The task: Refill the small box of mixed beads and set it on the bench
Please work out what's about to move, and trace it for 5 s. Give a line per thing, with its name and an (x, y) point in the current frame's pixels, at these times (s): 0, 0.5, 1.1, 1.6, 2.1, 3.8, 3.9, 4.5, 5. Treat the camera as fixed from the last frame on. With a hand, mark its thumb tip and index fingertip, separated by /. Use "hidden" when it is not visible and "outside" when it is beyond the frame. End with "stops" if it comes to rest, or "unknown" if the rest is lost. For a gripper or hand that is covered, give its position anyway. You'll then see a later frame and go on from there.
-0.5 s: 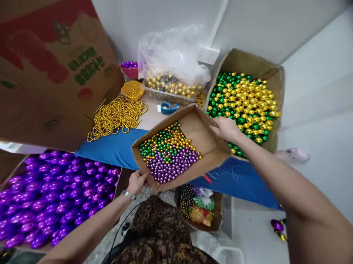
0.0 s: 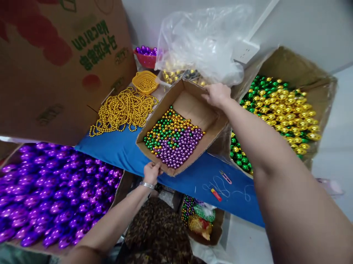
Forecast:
small cardboard box of mixed beads: (182, 128) (177, 122) (180, 121) (180, 122) (175, 128) (170, 134) (169, 133) (177, 121) (180, 118)
left hand: (162, 161)/(157, 165) (174, 151)/(169, 155) (174, 149)/(170, 149) (172, 154)/(167, 150) (144, 150)/(142, 144) (134, 131)/(133, 127) (134, 130)/(134, 126) (145, 111)/(145, 108) (151, 111)/(150, 108)

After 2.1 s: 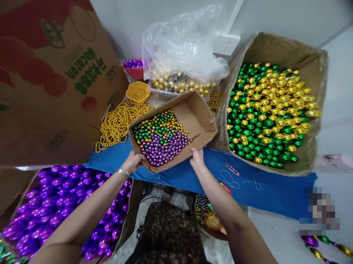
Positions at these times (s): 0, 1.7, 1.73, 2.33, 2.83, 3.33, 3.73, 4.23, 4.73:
small cardboard box of mixed beads: (172, 132) (173, 132) (172, 131) (174, 117) (178, 114) (177, 114) (178, 111) (178, 109) (180, 107)
left hand: (146, 158)/(144, 153) (134, 142)/(133, 139) (134, 141)/(133, 137) (142, 121)/(141, 118) (148, 120)/(147, 117) (147, 133)/(147, 130) (149, 131)/(148, 128) (149, 130)/(148, 126) (152, 126)/(150, 123)
right hand: (190, 148)/(195, 142) (187, 161)/(190, 158) (187, 160)/(190, 157) (188, 148)/(192, 144) (190, 143)/(193, 144) (193, 147)/(196, 145) (194, 143)/(197, 142) (195, 141)/(198, 140) (195, 139)/(198, 138)

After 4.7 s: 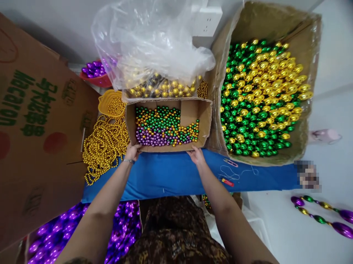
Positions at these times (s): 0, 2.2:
small cardboard box of mixed beads: (168, 125) (245, 171)
large cardboard box of mixed beads: (221, 204) (274, 219)
left hand: (142, 145)/(139, 141) (241, 202)/(245, 200)
right hand: (191, 145)/(194, 143) (232, 216)/(232, 218)

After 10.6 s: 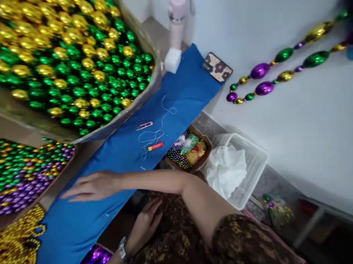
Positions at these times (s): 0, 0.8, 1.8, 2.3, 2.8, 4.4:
large cardboard box of mixed beads: (188, 150) (188, 150) (188, 150) (188, 150) (188, 150) (187, 142)
bag of purple beads: (181, 142) (181, 142) (179, 132) (177, 131) stops
bag of green beads: (190, 143) (190, 143) (189, 142) (188, 137) (188, 137) (191, 133)
bag of gold beads: (196, 153) (204, 148) (204, 146) (202, 147) (199, 149) (195, 145)
left hand: (159, 212)/(162, 200) (186, 158)/(186, 156) (176, 136)/(178, 136) (175, 135)/(172, 129) (185, 144)/(187, 141) (187, 127)/(187, 115)
right hand: (72, 198)/(63, 196) (196, 146)/(196, 139) (188, 145)/(186, 142) (195, 147)/(195, 140) (197, 152)/(196, 151) (195, 127)/(192, 124)

